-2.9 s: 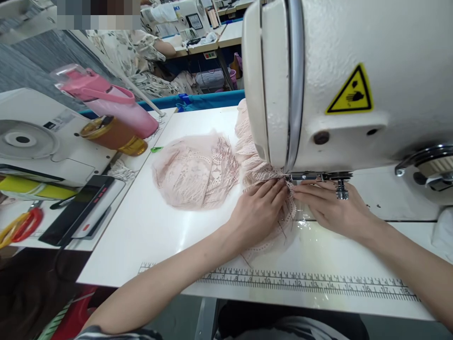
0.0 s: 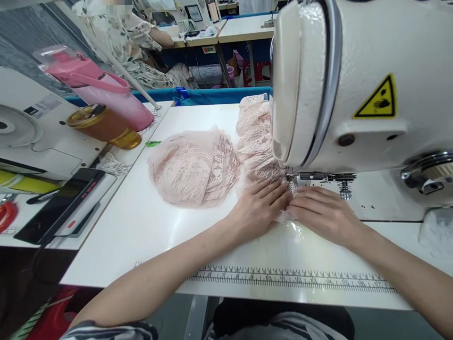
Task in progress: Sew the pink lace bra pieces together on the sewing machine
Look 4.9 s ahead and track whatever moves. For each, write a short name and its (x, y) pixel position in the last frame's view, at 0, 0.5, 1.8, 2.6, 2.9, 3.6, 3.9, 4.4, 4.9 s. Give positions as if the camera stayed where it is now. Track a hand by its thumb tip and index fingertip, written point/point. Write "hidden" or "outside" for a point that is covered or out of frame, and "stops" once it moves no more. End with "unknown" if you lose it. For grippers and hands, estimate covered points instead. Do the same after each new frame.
pink lace bra piece: (273, 191) (270, 189) (271, 188) (270, 186) (269, 183) (269, 180) stops
left hand: (281, 210)/(292, 194) (279, 210)/(288, 190) (282, 207)/(286, 184) (280, 207)/(288, 191) (276, 203)/(285, 190) (280, 206)/(284, 186) (282, 207)/(286, 188) (282, 204)/(287, 188) (278, 199)/(284, 194)
right hand: (297, 211)/(290, 214) (295, 209)/(288, 214) (300, 201)/(292, 200) unknown

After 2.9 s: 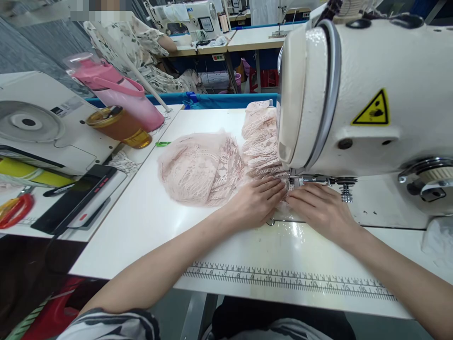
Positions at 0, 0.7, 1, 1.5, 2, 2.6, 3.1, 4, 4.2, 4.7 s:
pink lace bra piece: (272, 185) (272, 182) (272, 182) (271, 178) (271, 179) (274, 191) (275, 188) (276, 195) (276, 189) (275, 191)
left hand: (278, 205)/(287, 192) (282, 207)/(286, 188) (284, 209)/(288, 190) (284, 206)/(289, 190) (281, 200)/(286, 196) (281, 210)/(279, 213) (289, 208)/(276, 211) (287, 213)/(277, 221) (284, 218)/(285, 213) (281, 223)/(293, 196)

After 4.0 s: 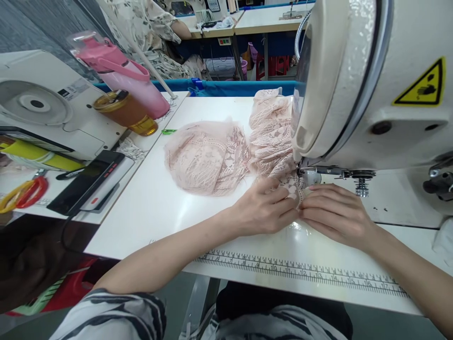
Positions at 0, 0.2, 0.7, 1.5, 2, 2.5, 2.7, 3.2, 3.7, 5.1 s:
pink lace bra piece: (285, 187) (284, 181) (283, 182) (280, 180) (282, 182) (283, 180) (284, 181) (281, 179) (278, 176) (278, 169)
left hand: (295, 205)/(285, 213) (292, 210)/(292, 206) (287, 215)/(300, 188) (285, 211)/(301, 185) (290, 211)/(301, 185) (288, 210)/(302, 184) (287, 209)/(304, 185) (287, 203)/(296, 192) (283, 196)/(291, 186) (289, 198)/(295, 181)
right hand: (305, 215)/(303, 216) (306, 215)/(300, 215) (301, 212)/(295, 215) (300, 213)/(292, 214) (309, 208)/(299, 211) (317, 202)/(304, 206) (319, 198)/(308, 200) (314, 203)/(301, 206) (306, 198)/(294, 202) (308, 187)/(302, 183)

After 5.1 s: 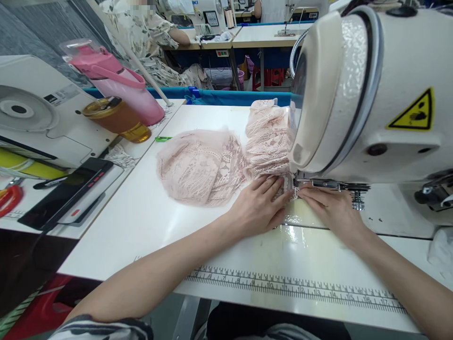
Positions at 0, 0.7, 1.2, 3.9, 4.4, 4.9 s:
pink lace bra piece: (275, 179) (273, 179) (271, 176) (278, 163) stops
pink lace bra piece: (200, 167) (200, 167) (200, 167) (201, 169) (180, 153) outside
left hand: (285, 209)/(291, 191) (287, 207)/(294, 190) (287, 206)/(292, 190) (151, 144)/(157, 150) (66, 85)/(83, 104) unknown
right hand: (304, 197)/(298, 193) (304, 204)/(297, 198) (301, 207)/(296, 198) (312, 203)/(308, 192) (314, 204)/(308, 193) (312, 201)/(309, 192)

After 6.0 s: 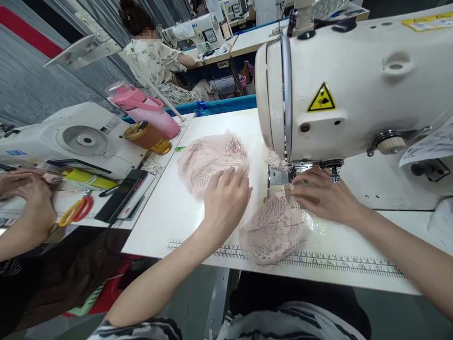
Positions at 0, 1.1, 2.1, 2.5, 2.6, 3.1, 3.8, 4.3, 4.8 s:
pink lace bra piece: (275, 228) (277, 213) (276, 209) (276, 208) (276, 208) (271, 204) (278, 197) (271, 195) (269, 192)
left hand: (261, 192)/(261, 184) (295, 207)/(292, 180) (294, 204)/(293, 179) (295, 205)/(294, 179) (295, 203)/(294, 180) (274, 242)/(275, 239) (267, 208)/(268, 207) (280, 201)/(277, 213) (283, 210)/(285, 200)
right hand: (298, 196)/(293, 195) (304, 190)/(292, 178) (303, 188)/(297, 176) (303, 186)/(296, 176) (307, 184)/(299, 179) (308, 205)/(298, 208) (299, 210)/(296, 207) (297, 208)/(291, 202) (298, 207)/(288, 203)

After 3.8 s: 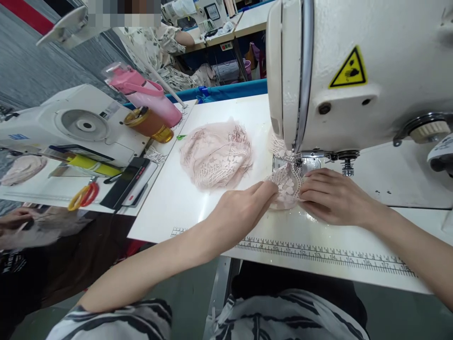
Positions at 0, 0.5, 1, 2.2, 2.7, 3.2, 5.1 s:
pink lace bra piece: (283, 189) (276, 186) (273, 184) (279, 179) (271, 176) (271, 171) (271, 166)
left hand: (272, 200)/(272, 199) (285, 193)/(281, 205) (287, 202)/(289, 192) (297, 200)/(295, 183) (282, 190)/(286, 188) (282, 186)/(287, 181) (283, 184)/(288, 182)
right hand: (305, 203)/(301, 199) (302, 200)/(296, 195) (303, 200)/(293, 196) (314, 182)/(302, 185) (306, 191)/(291, 191) (305, 190)/(290, 190) unknown

